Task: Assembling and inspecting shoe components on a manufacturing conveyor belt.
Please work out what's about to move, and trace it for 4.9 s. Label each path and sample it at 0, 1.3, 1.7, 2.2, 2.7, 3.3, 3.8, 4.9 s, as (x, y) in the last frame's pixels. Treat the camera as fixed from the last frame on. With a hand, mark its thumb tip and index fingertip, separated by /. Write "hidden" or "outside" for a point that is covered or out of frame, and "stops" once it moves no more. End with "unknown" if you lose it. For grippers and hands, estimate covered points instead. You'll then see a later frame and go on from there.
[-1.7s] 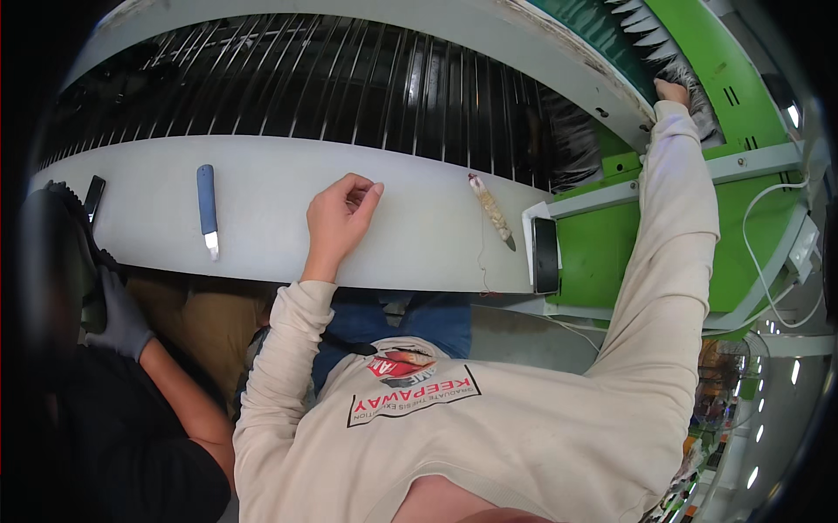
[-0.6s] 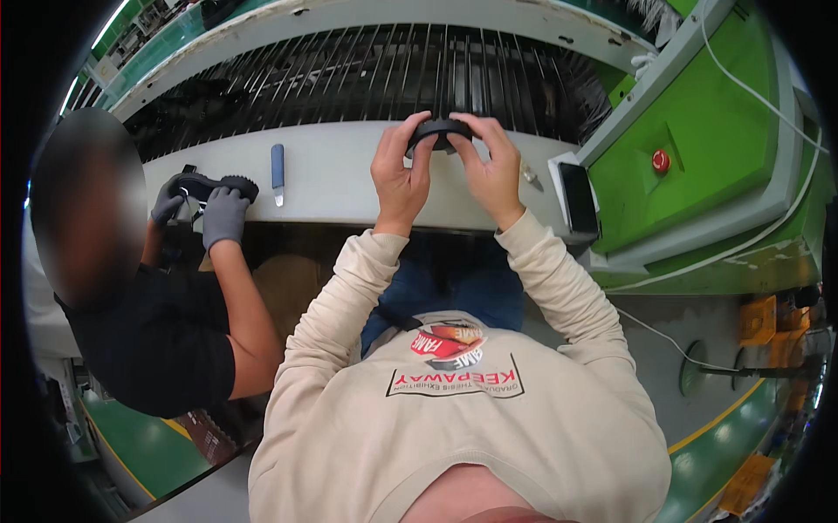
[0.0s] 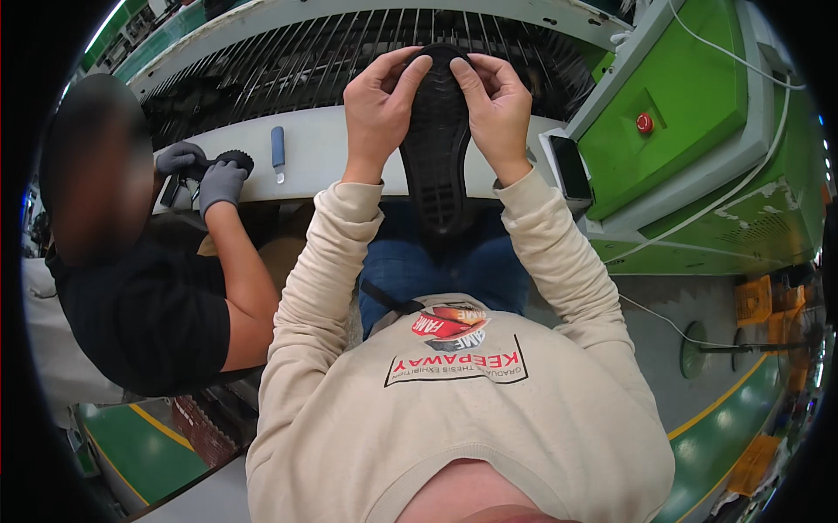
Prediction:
black rubber shoe sole: (436, 137) (417, 150) (412, 145) (408, 134) (375, 139) (354, 149) (329, 136) (388, 145)
glossy black buckle shoe upper on green last: hidden (543, 92) (499, 113) (474, 121) (477, 123) (478, 128) (461, 116) (467, 130)
left hand: (426, 63)/(420, 50) (412, 85)/(411, 90) (400, 87)/(401, 89) (398, 77)/(401, 79) (345, 74)/(360, 83) (316, 78)/(344, 96) (322, 56)/(323, 78) (367, 86)/(372, 94)
right hand: (457, 66)/(460, 62) (546, 76)/(550, 81) (491, 98)/(490, 94) (459, 135)/(478, 114) (460, 132)/(477, 112) (460, 130)/(477, 111) (452, 135)/(477, 108) (488, 80)/(488, 63)

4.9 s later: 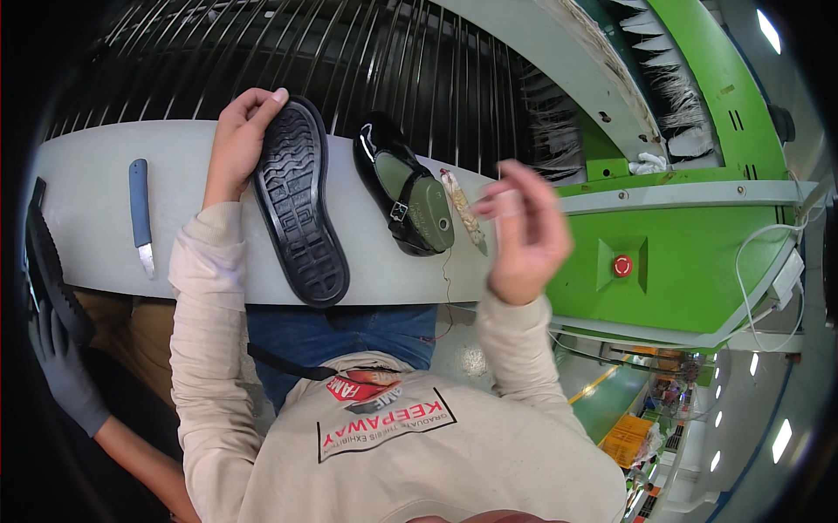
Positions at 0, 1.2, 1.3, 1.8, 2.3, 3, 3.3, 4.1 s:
black rubber shoe sole: (299, 199) (296, 207) (304, 205) (324, 185) (276, 218) (298, 199) (296, 208) (339, 218)
black rubber shoe sole: hidden hidden hidden hidden (589, 13) outside outside (245, 219)
left hand: (282, 92)/(286, 105) (310, 102)/(303, 110) (316, 101)/(308, 109) (316, 112)/(311, 117) (288, 119)/(281, 126) (309, 105)/(300, 113) (309, 109)/(297, 116) (163, 47)/(190, 33)
right hand: (501, 195)/(511, 163) (631, 52)/(631, 63) (637, 61)/(641, 72) (678, 122)/(681, 124) (603, 22)/(599, 21) (707, 36)/(727, 39) (696, 22)/(717, 15) (367, 266)/(371, 203)

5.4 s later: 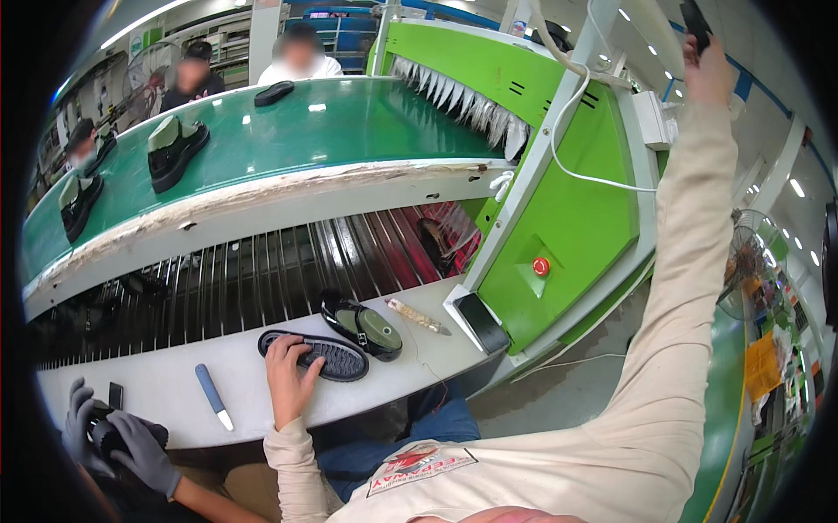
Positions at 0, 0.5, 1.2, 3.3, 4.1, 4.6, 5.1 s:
black rubber shoe sole: (695, 24) (638, 21) (563, 31) (569, 27) hidden hidden hidden
black rubber shoe sole: (314, 354) (314, 355) (314, 356) (312, 358) (316, 391) (328, 405) (331, 359)
left hand: (320, 364)/(306, 353) (316, 362)/(306, 353) (310, 360)/(303, 354) (330, 365)/(319, 336) (339, 354)/(321, 333) (347, 380)/(326, 362) (334, 360)/(319, 346)
right hand: (705, 35)/(697, 31) outside/(600, 1) (564, 22)/(568, 7) (594, 15)/(595, 12) (582, 122)/(587, 131) (352, 338)/(358, 294) (358, 339)/(360, 305)

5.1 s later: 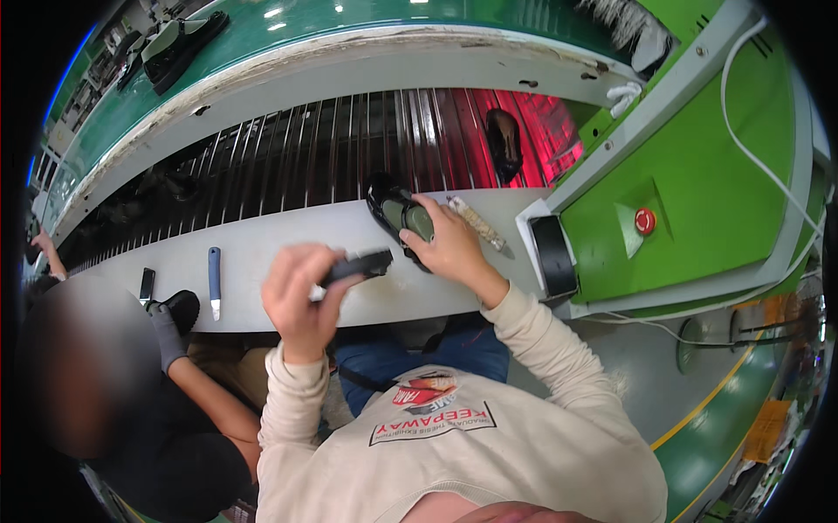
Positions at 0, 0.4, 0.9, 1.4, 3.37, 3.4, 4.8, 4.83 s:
glossy black buckle shoe upper on green last: (401, 217) (408, 214) (407, 217) (415, 220) (428, 212) (428, 212) (403, 301) (395, 302)
black rubber shoe sole: (348, 269) (387, 303) (343, 240) (367, 263) (372, 248) (371, 248) (353, 241) (353, 241)
left hand: (354, 269)/(334, 253) (373, 295)/(371, 297) (293, 194)/(302, 193) (331, 208)/(331, 215) (358, 214)/(343, 193) (359, 212)/(344, 188) (397, 269)/(352, 214) (395, 269)/(352, 213)
right hand: (405, 235)/(417, 195) (410, 231)/(420, 192) (409, 228)/(423, 194) (484, 155)/(510, 131) (435, 266)/(458, 215) (435, 268)/(460, 217) (425, 370)/(442, 305) unknown

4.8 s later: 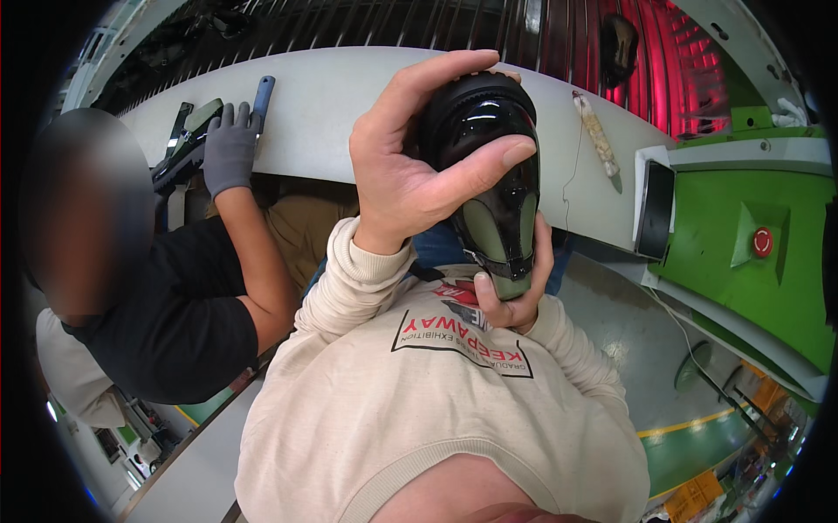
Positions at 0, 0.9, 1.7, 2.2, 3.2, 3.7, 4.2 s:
glossy black buckle shoe upper on green last: (492, 190) (492, 188) (545, 151) (549, 145) (556, 134) (512, 182) (498, 178)
black rubber shoe sole: (471, 89) (472, 85) (475, 123) (492, 185) (482, 114) (482, 74) (481, 77)
left hand: (517, 147)/(483, 52) (509, 120)/(486, 52) (449, 56)/(442, 27) (504, 83)/(491, 68) (484, 57)/(463, 6) (495, 90)/(498, 37) (533, 135)/(501, 42)

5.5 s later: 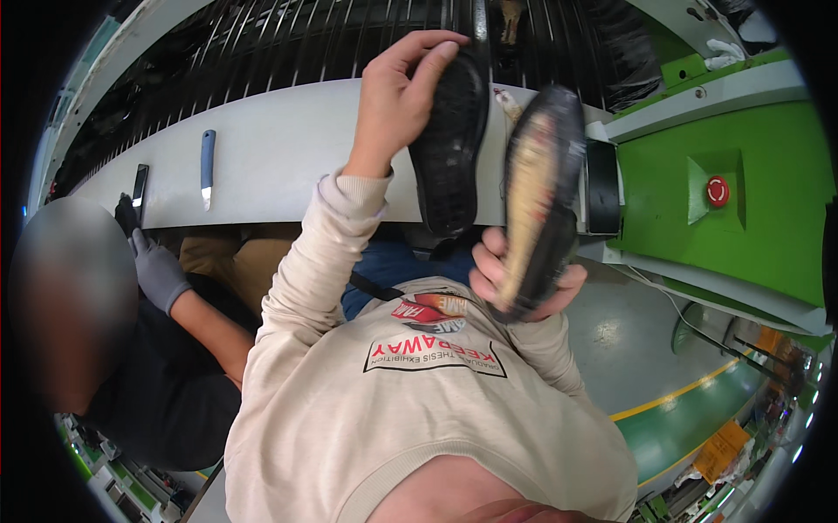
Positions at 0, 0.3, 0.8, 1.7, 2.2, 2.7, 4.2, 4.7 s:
glossy black buckle shoe upper on green last: (537, 203) (573, 208) (543, 211) (505, 160) (478, 159) (468, 169) (473, 177) (480, 189)
black rubber shoe sole: (449, 137) (438, 174) (438, 174) (426, 141) (438, 133) (452, 67) (456, 80) (454, 103)
left hand: (445, 49)/(454, 41) (498, 53)/(531, 70) (559, 101)/(583, 124) (414, 71)/(402, 67) (475, 57)/(484, 20) (520, 105)/(478, 29) (510, 146)/(494, 66) (507, 151)/(494, 75)
right hand: (567, 276)/(514, 215) (599, 253)/(537, 233) (556, 244)/(489, 239) (498, 228)/(532, 160) (464, 251)/(515, 172) (458, 256)/(507, 172) (460, 259)/(507, 180) (467, 261)/(514, 184)

